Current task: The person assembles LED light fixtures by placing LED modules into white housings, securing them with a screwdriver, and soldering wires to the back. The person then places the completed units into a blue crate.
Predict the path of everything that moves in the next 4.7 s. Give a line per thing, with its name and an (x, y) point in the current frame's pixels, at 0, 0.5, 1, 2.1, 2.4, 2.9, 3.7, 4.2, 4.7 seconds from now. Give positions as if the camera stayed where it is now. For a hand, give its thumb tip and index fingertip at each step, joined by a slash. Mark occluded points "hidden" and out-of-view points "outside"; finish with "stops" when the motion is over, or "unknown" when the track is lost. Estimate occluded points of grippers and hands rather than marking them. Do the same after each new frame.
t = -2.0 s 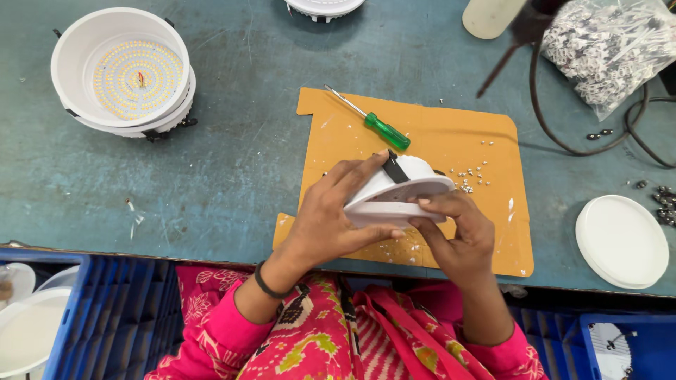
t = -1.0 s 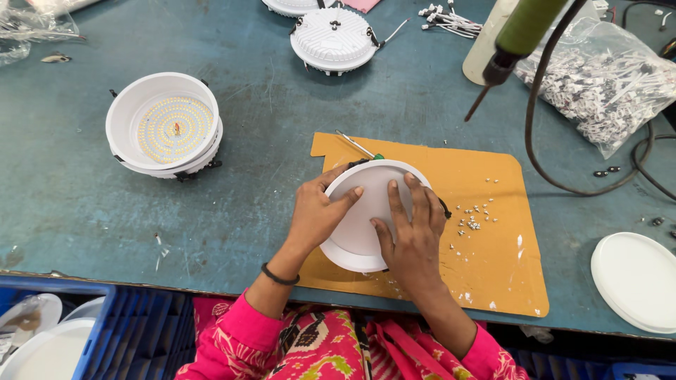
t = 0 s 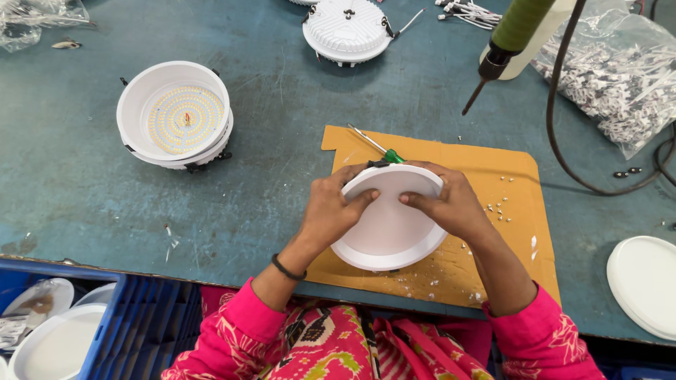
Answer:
white round light housing with black clips and cable: (389, 215) (381, 212) (377, 262) (391, 256) (391, 250) (396, 242) (404, 237) (407, 230) (400, 224)
white round diffuser cover: (389, 220) (382, 239) hidden hidden hidden hidden hidden hidden hidden
left hand: (377, 192)/(370, 164) (361, 214)/(353, 186) (376, 267)/(378, 215) (392, 259)/(418, 205) (398, 255)/(421, 193) (403, 242)/(413, 180) (391, 232)/(416, 172) (406, 226)/(416, 162) (423, 229)/(404, 155)
right hand: (401, 200)/(401, 171) (386, 218)/(392, 182) (385, 274)/(400, 226) (473, 224)/(473, 224) (428, 244)/(424, 238) (427, 237)/(425, 223) (428, 223)/(421, 213) (426, 213)/(420, 210) (439, 197)/(431, 180)

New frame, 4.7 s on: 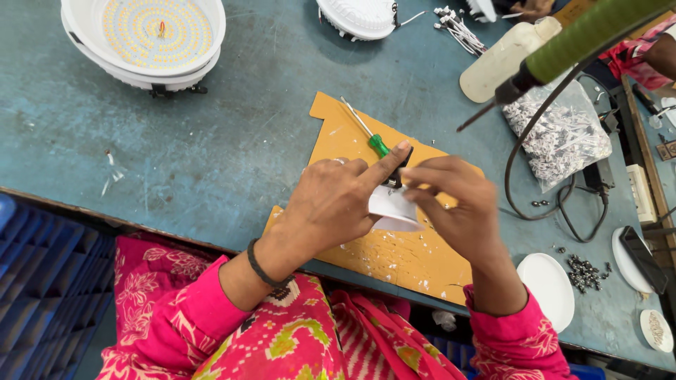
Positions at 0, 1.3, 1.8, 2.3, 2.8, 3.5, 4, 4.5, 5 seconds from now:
white round light housing with black clips and cable: (382, 206) (381, 219) (379, 222) (374, 223) (381, 211) (359, 221) (348, 226) (352, 258) (365, 247)
green hanging electric screwdriver: (581, 40) (590, 202) (581, 206) (572, 208) (570, 169) (625, 41) stops
left hand: (400, 215)/(403, 143) (370, 220)/(412, 163) (368, 220)/(415, 169) (373, 223)/(414, 172) (363, 204)/(385, 181) (330, 205)/(336, 181) (288, 177)/(293, 159) (338, 259)/(351, 209) (350, 267)/(356, 205)
right hand: (418, 189)/(418, 172) (651, 153)/(661, 179) (658, 183)/(649, 217) (675, 211)/(647, 193) outside (339, 231)/(339, 209) (348, 242)/(344, 221) (365, 242)/(356, 224) (357, 314)/(381, 252)

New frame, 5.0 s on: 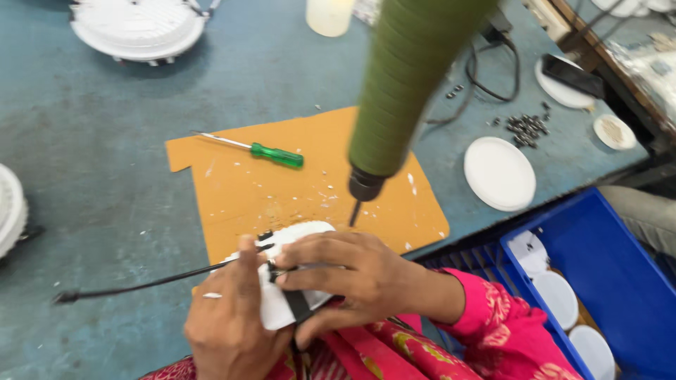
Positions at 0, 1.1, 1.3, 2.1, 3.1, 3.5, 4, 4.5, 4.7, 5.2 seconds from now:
white round light housing with black clips and cable: (283, 272) (292, 281) (297, 285) (302, 258) (300, 237) (301, 236) (297, 230) (296, 229) (300, 233) (303, 247)
green hanging electric screwdriver: (407, 79) (407, 79) (407, 79) (407, 79) (407, 79) (407, 79) (407, 79) outside (500, 108) (482, 130)
left hand: (294, 290)/(246, 240) (291, 297)/(299, 260) (284, 302)/(286, 256) (293, 273)/(305, 214) (299, 241)/(294, 175) (296, 241)/(292, 174) (298, 232)/(281, 171) (298, 231)/(278, 174) (301, 234)/(288, 179) (311, 252)/(299, 187)
right hand: (308, 346)/(291, 276) (309, 266)/(317, 257) (312, 243)/(317, 242) (370, 237)/(369, 238) (327, 211)/(317, 206) (327, 210)/(314, 212) (354, 112)/(384, 56) outside (556, 2)/outside (496, 89)/(546, 66)

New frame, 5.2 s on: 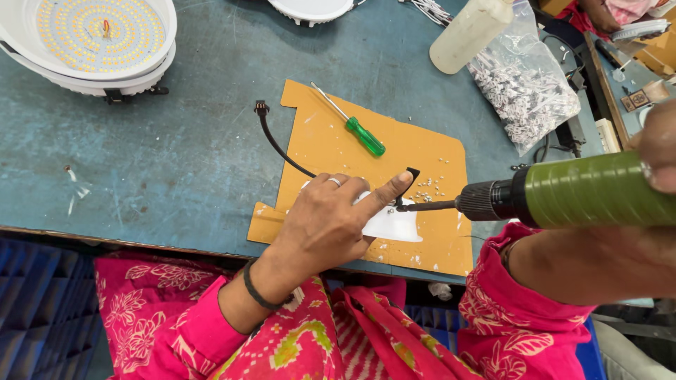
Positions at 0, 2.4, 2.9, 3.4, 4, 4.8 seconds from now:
white round light housing with black clips and cable: (378, 218) hidden outside stops
white round light fixture with black clips and cable: outside outside outside (276, 147) (339, 223) (249, 180)
green hanging electric screwdriver: (597, 192) hidden hidden hidden (538, 48) (538, 48)

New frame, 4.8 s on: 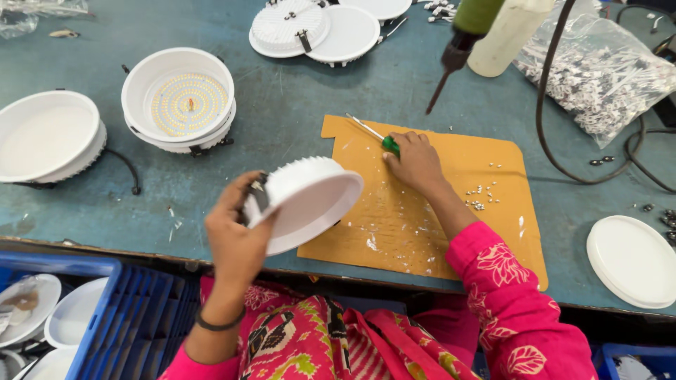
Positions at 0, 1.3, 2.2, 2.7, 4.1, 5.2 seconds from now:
white round light fixture with black clips and cable: (303, 204) (362, 212) (377, 210) (381, 208) (383, 208) (385, 194)
green hanging electric screwdriver: (473, 19) (473, 19) (563, 93) (632, 150) (647, 169) (567, 40)
small green-handled screwdriver: (387, 142) (412, 165) stops
left hand: (274, 204)/(259, 174) (354, 218)/(351, 159) (366, 220)/(380, 159) (373, 214)/(385, 155) (372, 213)/(393, 149) (388, 199)/(406, 140)
right hand: (385, 156)/(392, 133) (392, 236)/(398, 189) unknown

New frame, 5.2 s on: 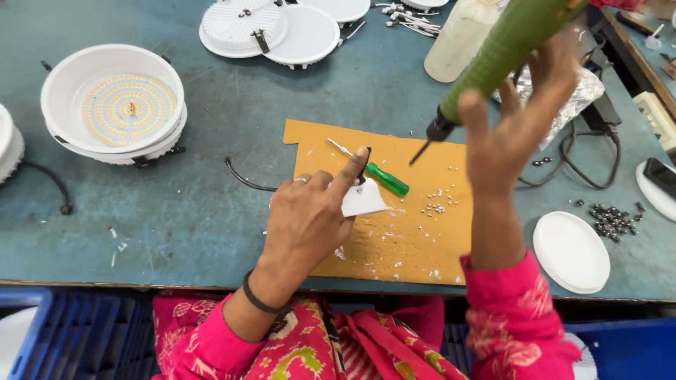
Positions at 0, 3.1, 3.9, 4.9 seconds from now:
white round light fixture with black clips and cable: (346, 201) (312, 224) (329, 221) (341, 214)
green hanging electric screwdriver: (507, 53) (523, 12) (624, 151) (503, 179)
left hand: (350, 207)/(365, 149) (282, 234)/(297, 176) (302, 233)/(321, 177) (345, 217)/(367, 162)
right hand: (472, 118)/(483, 95) outside outside/(584, 132) (610, 177)/(586, 174)

